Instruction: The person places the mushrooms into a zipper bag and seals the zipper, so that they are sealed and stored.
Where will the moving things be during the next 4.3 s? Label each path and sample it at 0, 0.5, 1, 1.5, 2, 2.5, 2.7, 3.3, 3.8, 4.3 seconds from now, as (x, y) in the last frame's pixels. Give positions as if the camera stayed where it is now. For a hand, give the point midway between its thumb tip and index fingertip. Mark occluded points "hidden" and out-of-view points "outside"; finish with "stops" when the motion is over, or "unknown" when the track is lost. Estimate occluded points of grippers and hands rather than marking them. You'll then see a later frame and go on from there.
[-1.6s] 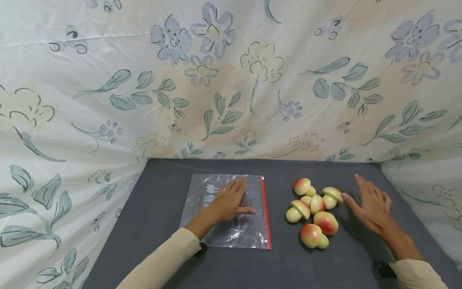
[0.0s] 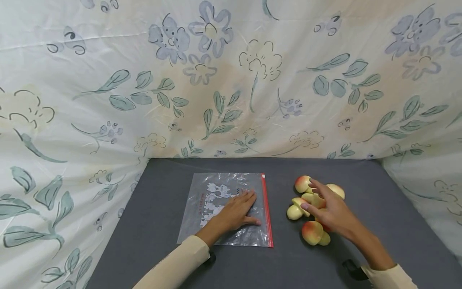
right hand: (308, 191) (296, 196) (286, 200) (275, 206) (267, 213) (265, 214) (266, 214) (265, 213) (263, 216) (264, 218)

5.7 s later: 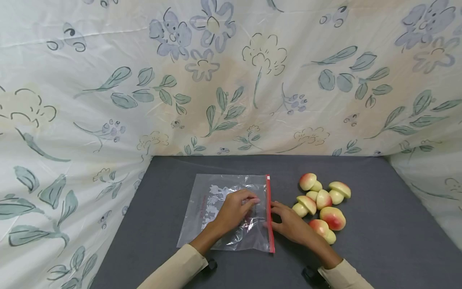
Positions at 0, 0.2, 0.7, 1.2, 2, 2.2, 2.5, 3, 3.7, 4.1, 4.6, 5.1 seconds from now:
clear zipper bag with red seal: (229, 212) (229, 212) (230, 211) (230, 212) (229, 210) (229, 210) (228, 209) (229, 208) (229, 207) (229, 206) (230, 203) (231, 202)
left hand: (262, 202) (267, 209) (272, 212) (272, 213) (270, 211) (267, 208) (263, 203) (262, 200) (260, 198) (257, 193) (255, 190) (254, 188)
right hand: (267, 218) (266, 218) (266, 219) (266, 218) (268, 216) (268, 215) (268, 215) (269, 214) (271, 217) (275, 218) (288, 213) (307, 209)

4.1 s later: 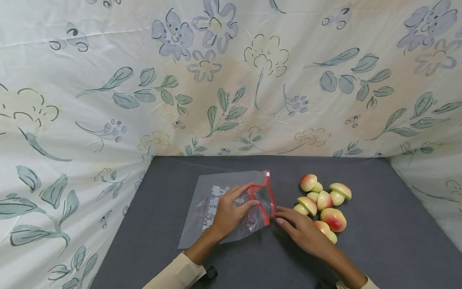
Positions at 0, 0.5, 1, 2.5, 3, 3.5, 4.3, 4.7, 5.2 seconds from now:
clear zipper bag with red seal: (230, 206) (231, 204) (232, 203) (233, 197) stops
yellow and red mushroom: (333, 220) (333, 220) (333, 220) (333, 220) (331, 216) (330, 216) (333, 216) (335, 213) (334, 210)
left hand: (258, 194) (256, 191) (255, 189) (245, 180) (244, 175) stops
right hand: (276, 219) (289, 214) (308, 210) (340, 214) (336, 217) (336, 216) (339, 216) (341, 214) (341, 211)

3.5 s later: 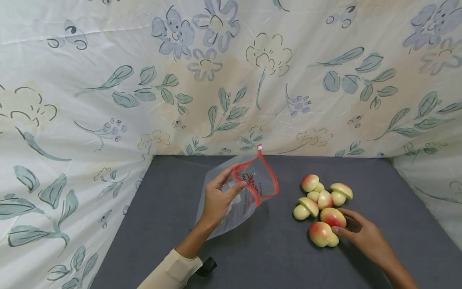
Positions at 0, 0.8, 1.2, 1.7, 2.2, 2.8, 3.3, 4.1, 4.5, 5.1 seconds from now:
yellow and red mushroom: (333, 219) (336, 219) (338, 217) (337, 214) (331, 210) (320, 206) (310, 202) (301, 199) (296, 198) (290, 196)
right hand: (337, 218) (340, 218) (343, 215) (342, 213) (336, 209) (326, 205) (317, 203) (306, 199) (303, 199) (297, 198)

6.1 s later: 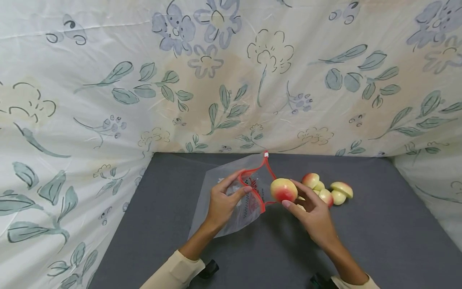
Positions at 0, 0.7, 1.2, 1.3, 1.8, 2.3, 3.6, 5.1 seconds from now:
yellow and red mushroom: (284, 191) (277, 190) (275, 191) (274, 191) (246, 193) (219, 195) stops
right hand: (290, 192) (283, 191) (280, 191) (280, 191) (282, 193) (287, 197) (311, 206) (325, 222)

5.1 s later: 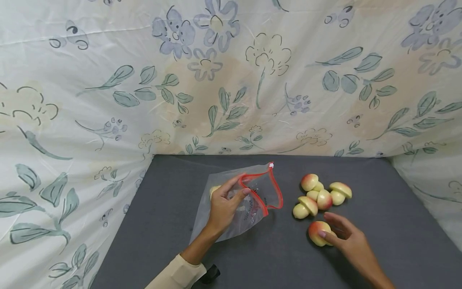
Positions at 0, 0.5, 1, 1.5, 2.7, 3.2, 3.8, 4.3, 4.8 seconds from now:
yellow and red mushroom: (320, 234) (323, 234) (320, 235) (318, 235) (318, 230) (313, 226) (310, 225) stops
right hand: (324, 222) (321, 230) (321, 232) (319, 232) (319, 227) (318, 225) (317, 223) (317, 222) (316, 219)

